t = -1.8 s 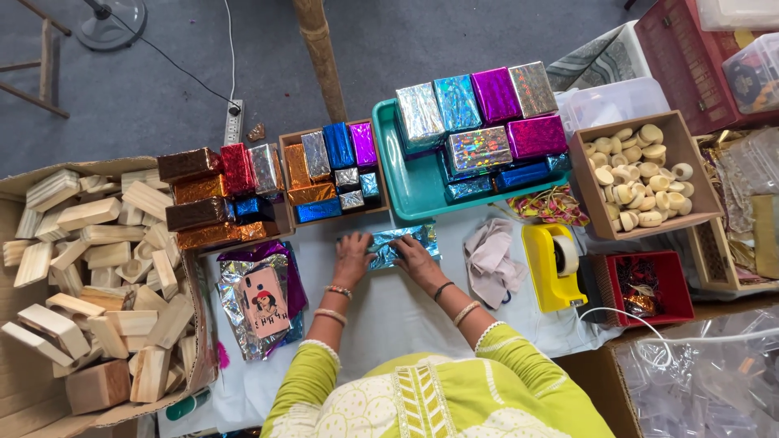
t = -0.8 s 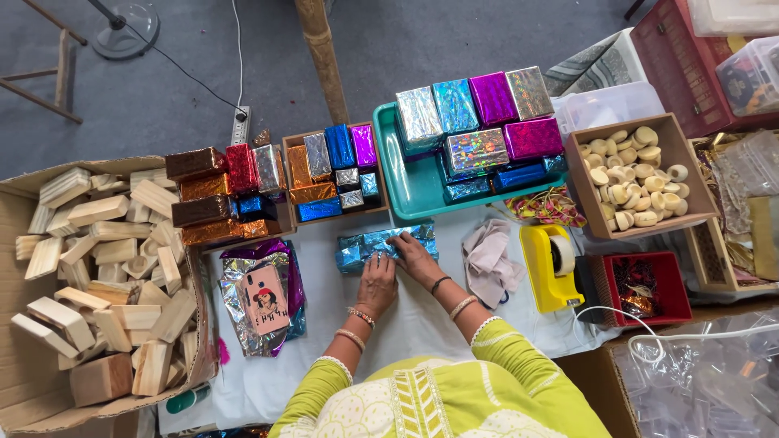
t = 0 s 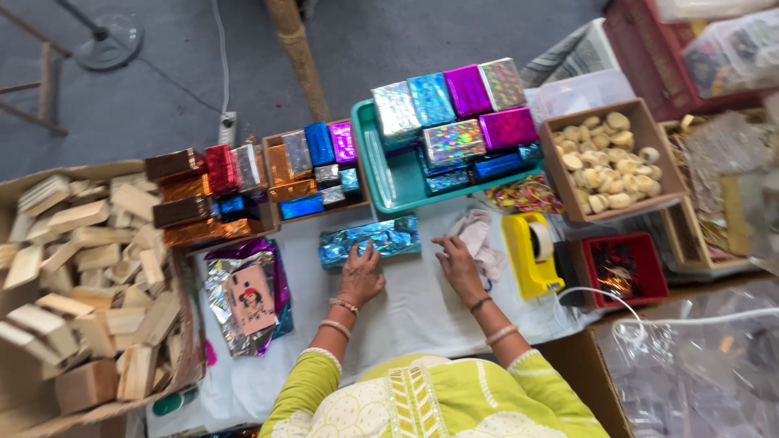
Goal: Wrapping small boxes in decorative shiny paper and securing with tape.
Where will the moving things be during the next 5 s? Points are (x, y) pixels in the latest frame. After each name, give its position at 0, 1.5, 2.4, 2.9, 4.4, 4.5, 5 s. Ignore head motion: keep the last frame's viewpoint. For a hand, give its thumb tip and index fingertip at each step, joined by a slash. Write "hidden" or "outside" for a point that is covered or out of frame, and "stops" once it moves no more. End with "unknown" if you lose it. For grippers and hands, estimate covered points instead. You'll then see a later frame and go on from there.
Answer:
right hand: (436, 257)/(431, 242) (558, 273)/(557, 271) (554, 286)/(561, 283) (549, 285)/(554, 282) (376, 239)/(378, 228) stops

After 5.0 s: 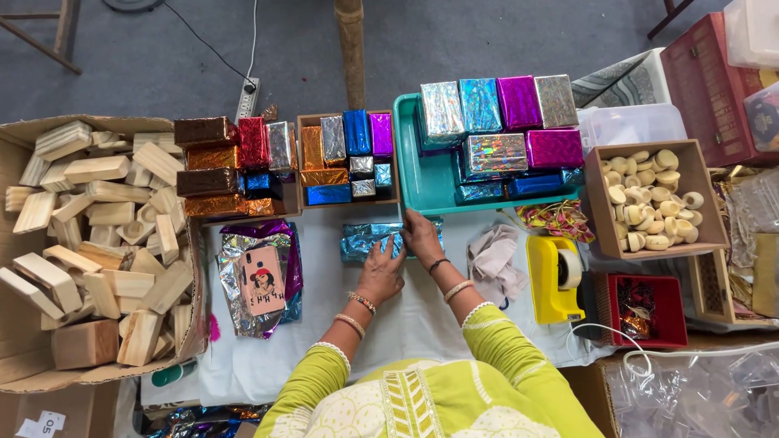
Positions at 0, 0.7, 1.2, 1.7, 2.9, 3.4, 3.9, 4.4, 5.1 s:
small box in shiny blue wrapping paper: (389, 240) (393, 240) (399, 245) (401, 252) (410, 253) (405, 251) (404, 250) (403, 251) (411, 250)
left hand: (400, 280)/(405, 245) (398, 271)/(398, 239) (403, 251)/(391, 226) (401, 262)/(387, 235) (411, 239)/(399, 236) (407, 235)/(396, 233) (405, 235)/(395, 234) (393, 245)/(387, 243) (403, 259)/(408, 241)
right hand: (401, 231)/(409, 223) (435, 239)/(439, 241) (410, 258)/(417, 253) (410, 259)/(417, 240) (424, 243)/(433, 232) (414, 250)/(418, 240) (412, 246)/(421, 235) (407, 246)/(413, 226) (418, 227)/(410, 213)

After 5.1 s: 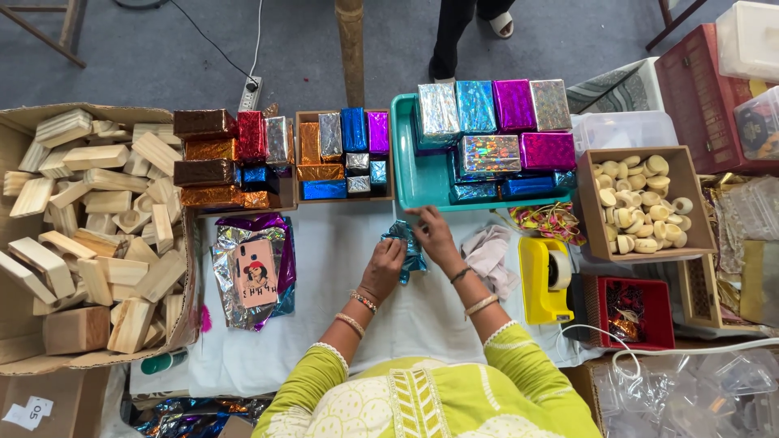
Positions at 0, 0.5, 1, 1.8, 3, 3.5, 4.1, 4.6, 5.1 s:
left hand: (398, 258)/(404, 240) (398, 258)/(404, 240) (397, 257)/(403, 242) (396, 257)/(403, 243) (392, 231)/(393, 228) (397, 237)/(392, 233) (395, 245)/(395, 242) (392, 256)/(395, 245) (400, 264)/(406, 237)
right hand: (414, 226)/(407, 211) (407, 228)/(396, 215) (400, 222)/(399, 207) (403, 235)/(411, 219) (406, 232)/(404, 224) (404, 233)/(409, 222) (408, 242)/(408, 239) (415, 259)/(406, 238) (419, 261)/(410, 237)

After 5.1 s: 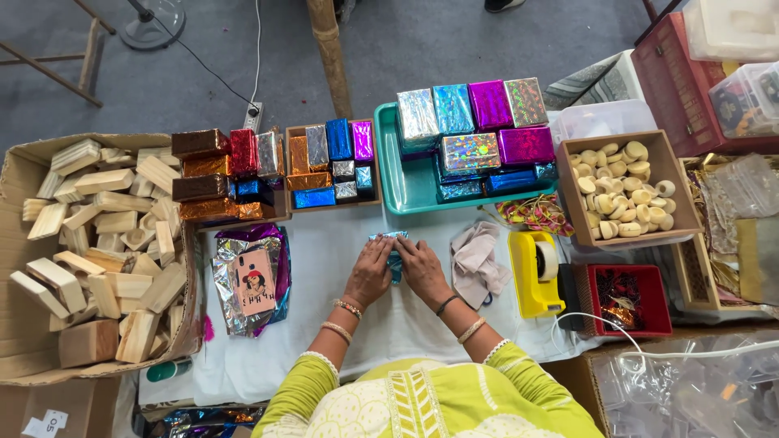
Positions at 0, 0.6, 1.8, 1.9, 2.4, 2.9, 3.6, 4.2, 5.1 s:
piece of clear tape: hidden hidden (556, 280) (557, 281) (557, 293) (553, 301) (555, 307) hidden hidden
right hand: (405, 262)/(394, 239) (502, 296)/(501, 283) (562, 286)/(565, 287) (563, 284)/(565, 286) (564, 294)/(577, 290) (558, 302)/(566, 304) (562, 309)/(564, 312) (510, 313)/(511, 315) (388, 238)/(396, 234)

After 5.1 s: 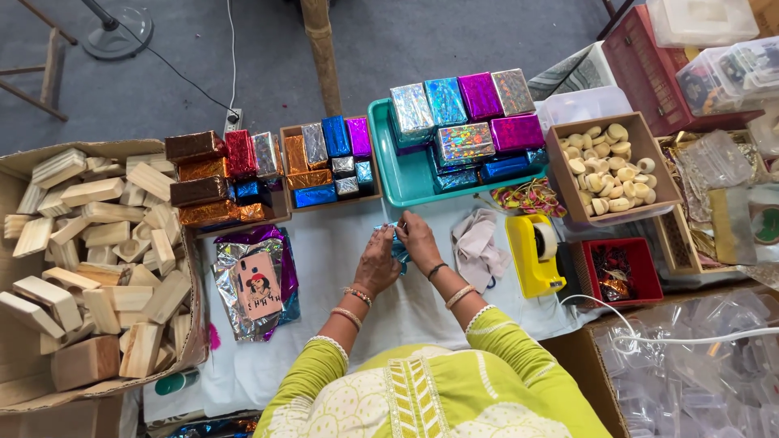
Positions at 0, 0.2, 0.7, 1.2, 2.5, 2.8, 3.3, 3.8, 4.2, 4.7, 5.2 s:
left hand: (394, 258)/(392, 226) (394, 257)/(392, 226) (392, 258)/(393, 226) (409, 247)/(404, 212) (393, 253)/(389, 229) (389, 239)/(388, 230) (383, 235)/(387, 226) stops
right hand: (396, 226)/(403, 223) (396, 227)/(402, 222) (399, 227)/(410, 215) (425, 241)/(427, 238) (408, 251)/(409, 224) (411, 240)/(409, 226) (410, 224)/(407, 218) (416, 242)/(420, 218) (418, 225)/(423, 210) (419, 220)/(427, 215) (411, 231)/(407, 226)

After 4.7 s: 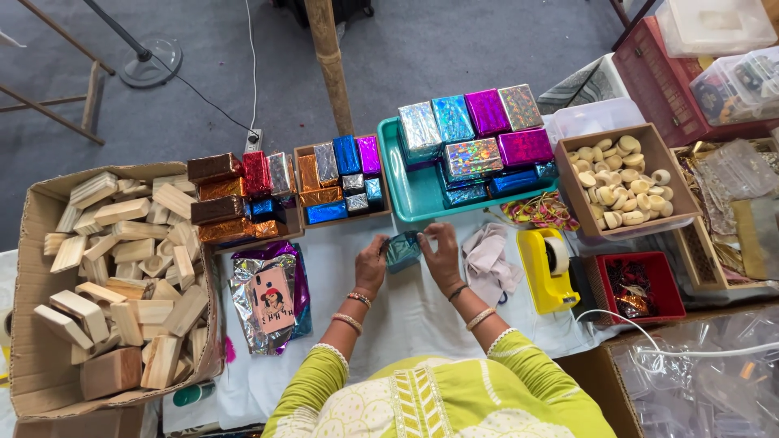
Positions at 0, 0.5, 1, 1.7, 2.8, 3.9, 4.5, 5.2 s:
left hand: (386, 245)/(387, 239) (386, 248)/(387, 239) (385, 245)/(386, 238) (389, 242)/(388, 235) (400, 251)/(393, 242) (390, 244)/(375, 246) (400, 270)/(399, 255) (401, 274)/(403, 244)
right hand: (419, 235)/(427, 229) (412, 246)/(409, 241) (399, 234)/(403, 227) (400, 249)/(414, 222) (419, 244)/(426, 243) (394, 256)/(390, 242) (400, 250)/(392, 244) (411, 232)/(415, 220)

